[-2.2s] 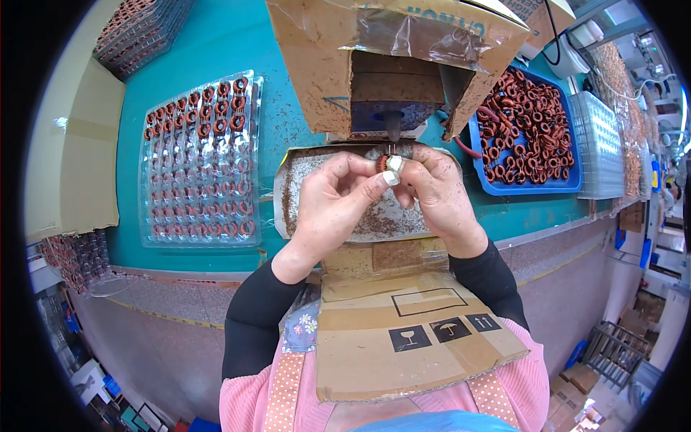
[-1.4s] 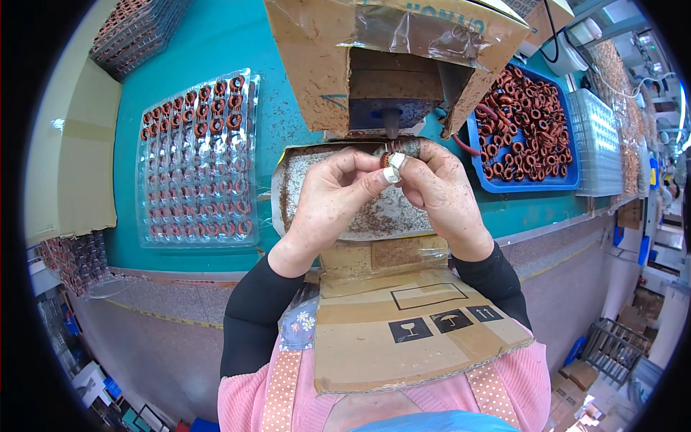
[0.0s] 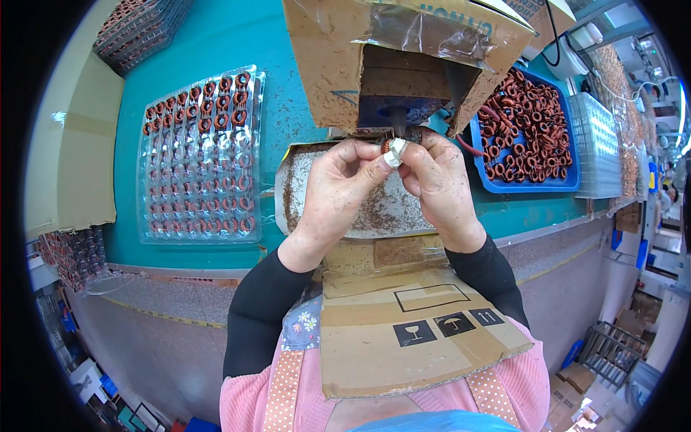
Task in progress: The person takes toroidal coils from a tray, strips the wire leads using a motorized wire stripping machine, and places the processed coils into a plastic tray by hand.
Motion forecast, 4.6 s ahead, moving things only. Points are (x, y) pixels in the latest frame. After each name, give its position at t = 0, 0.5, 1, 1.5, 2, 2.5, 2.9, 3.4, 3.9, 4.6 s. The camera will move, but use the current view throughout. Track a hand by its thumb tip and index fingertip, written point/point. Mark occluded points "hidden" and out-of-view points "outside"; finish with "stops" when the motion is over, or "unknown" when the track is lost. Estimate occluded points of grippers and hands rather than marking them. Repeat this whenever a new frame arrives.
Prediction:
copper-wound toroidal coil: (391, 147) (394, 176) (221, 146) (187, 131) stops
copper-wound toroidal coil: hidden hidden hidden (523, 157) (396, 201) (396, 185) (397, 160) (397, 147) (390, 156) (392, 164)
left hand: (388, 163)/(388, 155) (389, 188)/(384, 181) (215, 151)/(212, 142) (187, 132)/(181, 128) (383, 213)/(380, 201) (392, 200)/(391, 188) (394, 174)/(395, 169) (393, 161)/(392, 156) (389, 169)/(388, 164) (393, 177)/(387, 168)
right hand: (399, 146)/(395, 157) (401, 177)/(389, 170) (520, 153)/(530, 134) (519, 162)/(529, 139) (405, 204)/(396, 185) (405, 185)/(402, 171) (406, 156)/(399, 159) (406, 146)/(398, 150) (400, 152)/(394, 155) (401, 159)/(393, 166)

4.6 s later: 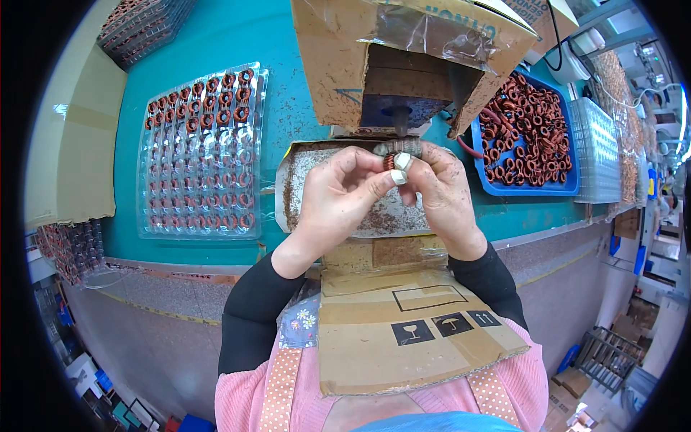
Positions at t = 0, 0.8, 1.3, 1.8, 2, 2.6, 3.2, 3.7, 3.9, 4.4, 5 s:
copper-wound toroidal coil: (393, 163) (396, 158) (399, 149) (399, 148) (399, 153) (392, 157) (392, 152) (393, 149) (392, 158) (365, 177) (177, 138)
left hand: (394, 177)/(388, 168) (394, 172)/(395, 168) (396, 164)/(397, 158) (395, 164)/(396, 159) (396, 166)/(395, 164) (390, 173)/(390, 170) (390, 165)/(391, 160) (391, 163)/(391, 160) (391, 175)/(390, 170) (356, 191)/(349, 179) (176, 141)/(172, 135)
right hand: (402, 158)/(393, 166) (404, 155)/(401, 167) (410, 147)/(402, 158) (410, 145)/(399, 156) (408, 148)/(400, 159) (401, 155)/(396, 166) (402, 146)/(398, 161) (401, 146)/(396, 159) (401, 155)/(392, 161) (481, 163)/(472, 153) (526, 155)/(536, 135)

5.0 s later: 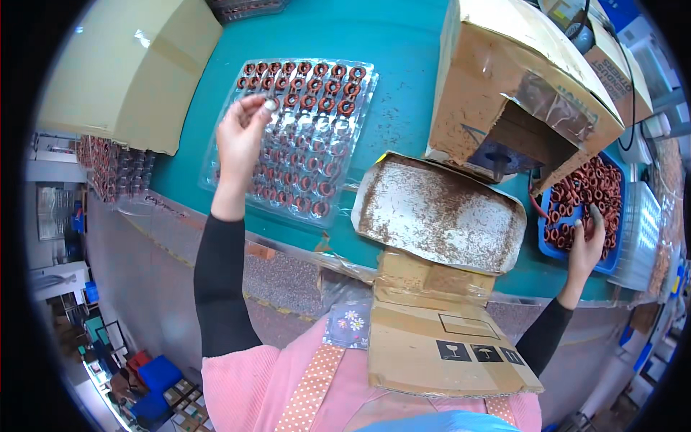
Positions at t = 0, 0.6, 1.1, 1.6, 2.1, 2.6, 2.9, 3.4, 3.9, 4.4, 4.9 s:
copper-wound toroidal coil: (586, 219) (514, 245) (467, 225) (480, 196) (482, 183) (476, 189) (478, 182) (480, 193) (482, 182) (473, 194) (478, 199)
left hand: (270, 107)/(266, 99) (285, 103)/(283, 93) (461, 235)/(459, 227) (475, 207)/(475, 202) (477, 193)/(476, 191) (471, 201)/(471, 197) (473, 193)/(473, 188) (475, 204)/(474, 201) (478, 193)/(476, 188) (471, 205)/(463, 198) (475, 213)/(473, 200)
right hand: (579, 222)/(593, 206) (518, 248)/(523, 227) (477, 224)/(476, 210) (490, 194)/(481, 200) (491, 185)/(483, 190) (484, 191)/(481, 199) (486, 184)/(481, 193) (489, 193)/(481, 200) (493, 184)/(486, 195) (482, 194)/(473, 199) (489, 195)/(476, 199)

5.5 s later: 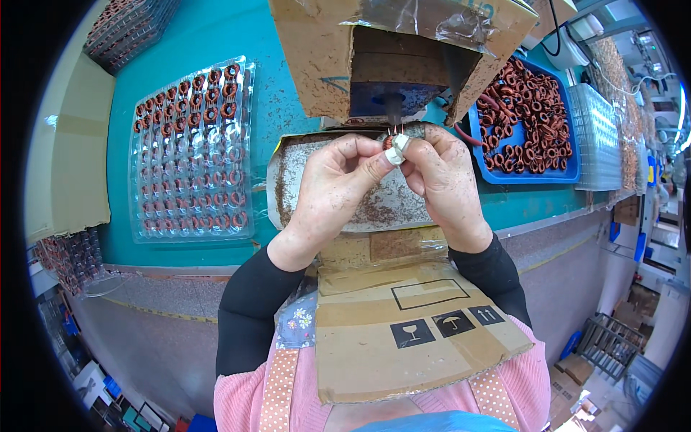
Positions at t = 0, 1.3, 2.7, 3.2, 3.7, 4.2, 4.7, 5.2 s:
copper-wound toroidal coil: (392, 144) (387, 142) (167, 190) (157, 132) stops
copper-wound toroidal coil: hidden hidden hidden hidden (522, 142) (438, 208) (388, 178) (390, 153)
left hand: (391, 157)/(392, 153) (385, 155)/(385, 148) (165, 197)/(163, 190) (158, 126)/(151, 125) (177, 143)/(169, 131) (400, 218)/(401, 197) (387, 192)/(381, 179) (384, 167)/(386, 159)
right hand: (403, 140)/(400, 154) (394, 136)/(396, 153) (523, 158)/(530, 144) (522, 148)/(524, 141) (524, 145)/(526, 137) (458, 190)/(452, 171) (400, 172)/(389, 173) (397, 147)/(395, 164)

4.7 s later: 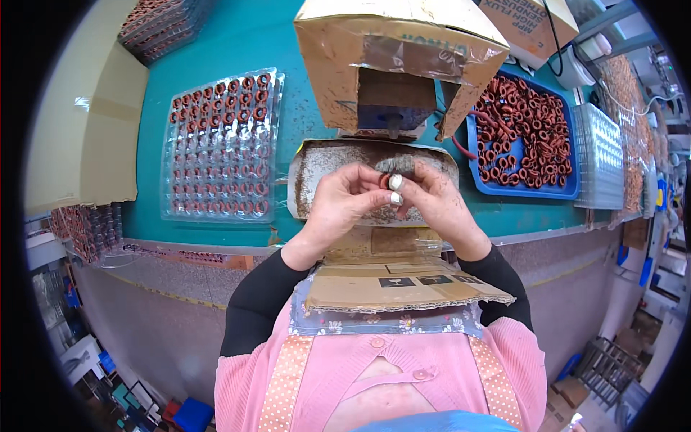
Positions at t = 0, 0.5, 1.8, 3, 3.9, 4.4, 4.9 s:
copper-wound toroidal coil: (389, 181) (391, 161) (392, 156) (385, 157) (387, 150) (392, 164) (391, 163)
left hand: (387, 192)/(384, 182) (386, 172)/(388, 165) (387, 167)/(390, 164) (383, 168)/(383, 166) (384, 164)/(385, 160) (382, 173)/(377, 167) (389, 174)/(388, 166)
right hand: (398, 176)/(391, 177) (396, 156)/(396, 170) (399, 153)/(398, 163) (391, 153)/(400, 169) (393, 148)/(393, 164) (387, 168)/(388, 169) (398, 160)/(403, 173)

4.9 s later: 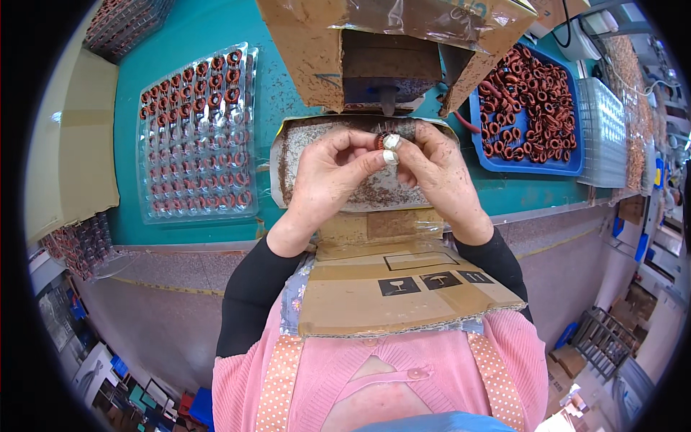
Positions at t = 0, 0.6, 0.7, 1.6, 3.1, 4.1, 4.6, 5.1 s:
copper-wound toroidal coil: (385, 141) (384, 130) (384, 129) (378, 126) (152, 123) stops
copper-wound toroidal coil: hidden hidden hidden hidden (535, 142) (381, 165) (384, 137) (386, 127)
left hand: (384, 154)/(382, 144) (382, 141)/(380, 134) (382, 140)/(380, 133) (376, 139)/(375, 131) (153, 124)/(147, 123) (380, 181)/(376, 166) (382, 152)/(384, 149) (382, 138)/(384, 137)
right hand: (394, 138)/(400, 153) (392, 128)/(397, 141) (393, 127)/(398, 141) (386, 123)/(392, 140) (525, 142)/(539, 121) (397, 166)/(394, 160) (393, 136)/(400, 151) (396, 127)/(403, 146)

